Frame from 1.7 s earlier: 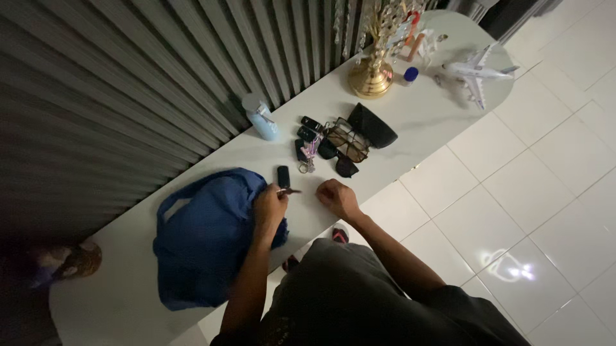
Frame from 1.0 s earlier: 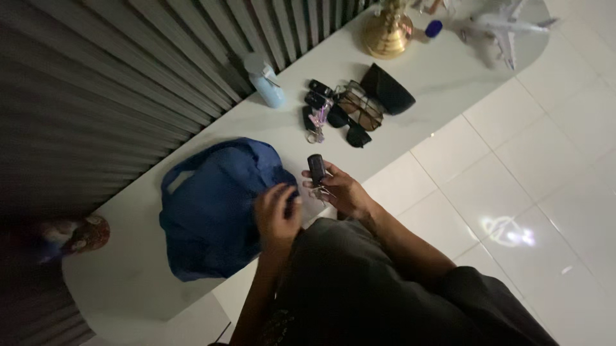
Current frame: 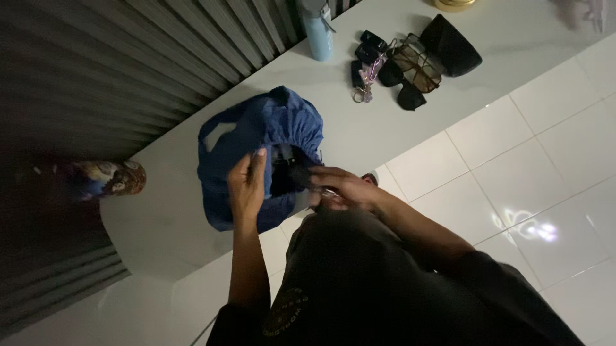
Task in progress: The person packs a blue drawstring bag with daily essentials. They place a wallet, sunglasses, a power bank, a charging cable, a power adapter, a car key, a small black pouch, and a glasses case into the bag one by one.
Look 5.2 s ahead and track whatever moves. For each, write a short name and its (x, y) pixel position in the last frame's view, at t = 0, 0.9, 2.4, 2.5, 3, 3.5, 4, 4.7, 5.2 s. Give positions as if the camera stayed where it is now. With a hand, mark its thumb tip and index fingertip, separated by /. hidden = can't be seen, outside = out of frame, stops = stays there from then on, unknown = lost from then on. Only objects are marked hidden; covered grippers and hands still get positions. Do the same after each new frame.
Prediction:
blue drawstring bag: (258, 157) (253, 162) (252, 155) (253, 156) (250, 158) (248, 161) (250, 156) (242, 153) (252, 153)
black key fob with key ring: (357, 75) (357, 75) (347, 111) (346, 116) (338, 128) (335, 127) (293, 171) hidden hidden
left hand: (262, 152)/(259, 172) (249, 162)/(260, 171) (285, 161)/(268, 144) (288, 158)/(275, 141) (293, 158)/(296, 150) (284, 165)/(285, 153) (265, 159)/(267, 156) (240, 158)/(248, 154) (269, 152)/(275, 151)
right hand: (317, 178)/(313, 171) (278, 181)/(269, 159) (348, 126)/(361, 101) (347, 130)/(358, 108) (346, 140)/(350, 122) (347, 132)/(332, 140) (304, 181)/(292, 171) (273, 162)/(278, 161) (285, 168)/(293, 159)

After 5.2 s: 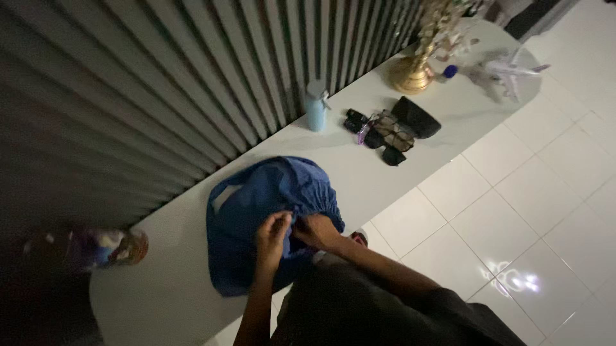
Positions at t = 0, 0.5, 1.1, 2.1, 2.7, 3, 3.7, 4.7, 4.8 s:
blue drawstring bag: (269, 221) (267, 225) (270, 225) (270, 221) (270, 224) (270, 224) (282, 224) (277, 231) (277, 233)
car key with purple keychain: (353, 126) (353, 126) (353, 126) (331, 152) (347, 177) (349, 179) (353, 213) hidden hidden
left hand: (288, 218)/(290, 217) (298, 221)/(297, 220) (308, 222)/(296, 221) (314, 202)/(306, 200) (350, 191)/(333, 176) (349, 185)/(337, 170) (318, 235)/(307, 210) (304, 222)/(304, 209) (310, 227)/(308, 215)
right hand: (296, 232)/(302, 224) (321, 226)/(322, 220) (360, 199)/(356, 192) (335, 163)/(333, 145) (351, 189)/(351, 167) (356, 195)/(359, 166) (359, 213)/(350, 204) (303, 242)/(302, 226) (308, 243)/(309, 226)

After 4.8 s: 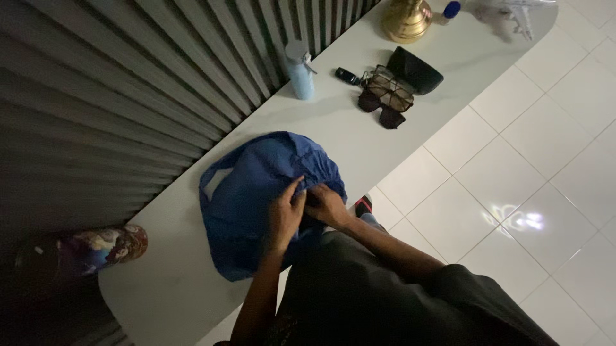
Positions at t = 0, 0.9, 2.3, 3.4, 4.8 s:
blue drawstring bag: (267, 202) (271, 186) (271, 186) (242, 192) (237, 198)
black and silver car key: (347, 77) (347, 77) (312, 155) (319, 185) hidden
left hand: (304, 191)/(301, 178) (355, 159)/(339, 132) (321, 174)/(307, 153) (289, 216)/(283, 181) (266, 186)/(269, 182)
right hand: (305, 206)/(304, 189) (346, 96)/(346, 76) (320, 168)/(317, 144) (319, 187)/(316, 184) (269, 205)/(274, 193)

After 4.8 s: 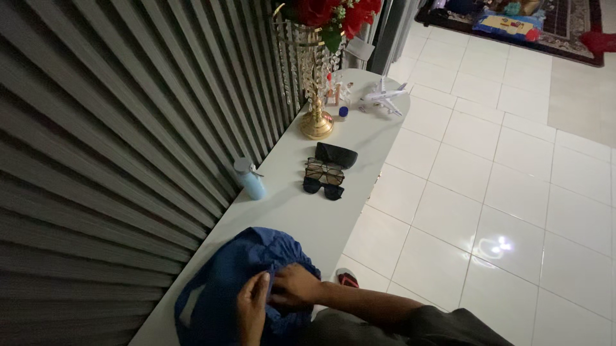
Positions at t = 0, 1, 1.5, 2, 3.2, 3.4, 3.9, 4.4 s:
blue drawstring bag: (245, 286) (257, 277) (275, 268) (278, 256) stops
black sunglasses: (322, 188) (322, 188) (322, 188) (322, 188) (323, 212) (323, 213) (316, 221) (328, 219)
left hand: (265, 278)/(266, 275) (280, 262)/(272, 265) (289, 268)/(279, 263) (342, 236)/(336, 227) (327, 226)/(320, 221) (329, 227)/(322, 220) (330, 238)/(321, 228) (319, 251)/(309, 241)
right hand: (273, 299)/(274, 286) (295, 269)/(288, 243) (320, 273)/(302, 247) (340, 248)/(333, 230) (349, 219)/(343, 204) (338, 219)/(338, 196) (330, 228)/(329, 212) (337, 223)/(335, 208)

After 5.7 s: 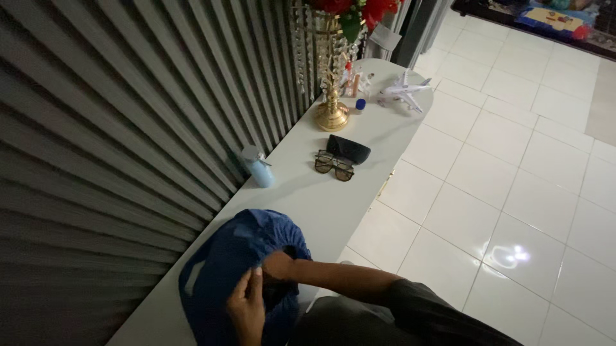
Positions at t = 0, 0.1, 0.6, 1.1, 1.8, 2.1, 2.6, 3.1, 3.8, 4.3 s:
blue drawstring bag: (244, 275) (243, 276) (244, 274) (242, 272) (244, 256) (251, 255) (249, 273) stops
brown-tinted sunglasses: (333, 169) (333, 169) (333, 169) (333, 169) (333, 169) (333, 169) (333, 169) (333, 169) (328, 184) (322, 198)
left hand: (258, 272)/(253, 272) (252, 272)/(247, 271) (253, 268)/(248, 266) (255, 267)/(250, 265) (272, 253)/(260, 249) (308, 238)/(299, 230) (342, 224)/(333, 215) (334, 224)/(330, 218) (331, 214)/(330, 212) (331, 212)/(321, 207)
right hand: (258, 278)/(262, 269) (259, 278)/(265, 270) (274, 284)/(267, 266) (279, 294)/(263, 268) (299, 263)/(288, 240) (315, 241)/(309, 223) (341, 226)/(335, 208) (345, 183)/(350, 164) (341, 193)/(340, 167) (336, 203)/(336, 182)

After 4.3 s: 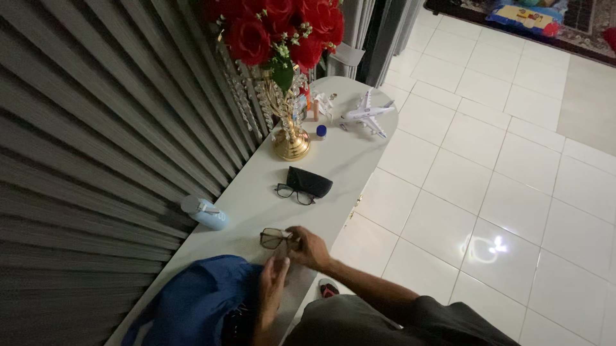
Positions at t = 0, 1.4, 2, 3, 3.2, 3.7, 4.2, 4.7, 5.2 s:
blue drawstring bag: (200, 303) (194, 332) (206, 341) (197, 342) (199, 337) (205, 334) (208, 342) (204, 329) (204, 329)
brown-tinted sunglasses: (281, 239) (258, 290) (256, 316) hidden hidden hidden hidden hidden hidden
left hand: (286, 260)/(278, 251) (243, 322)/(228, 311) (220, 342)/(219, 335) outside outside/(202, 344) outside/(221, 332) (239, 322)/(226, 308) (305, 265)/(298, 253) (296, 225)/(289, 218)
right hand: (290, 251)/(290, 228) (258, 314)/(254, 285) (258, 345)/(245, 312) (214, 322)/(218, 316) (225, 306)/(226, 300) (236, 312)/(231, 297) (276, 281)/(271, 271) (302, 205)/(302, 184) (298, 215)/(301, 207)

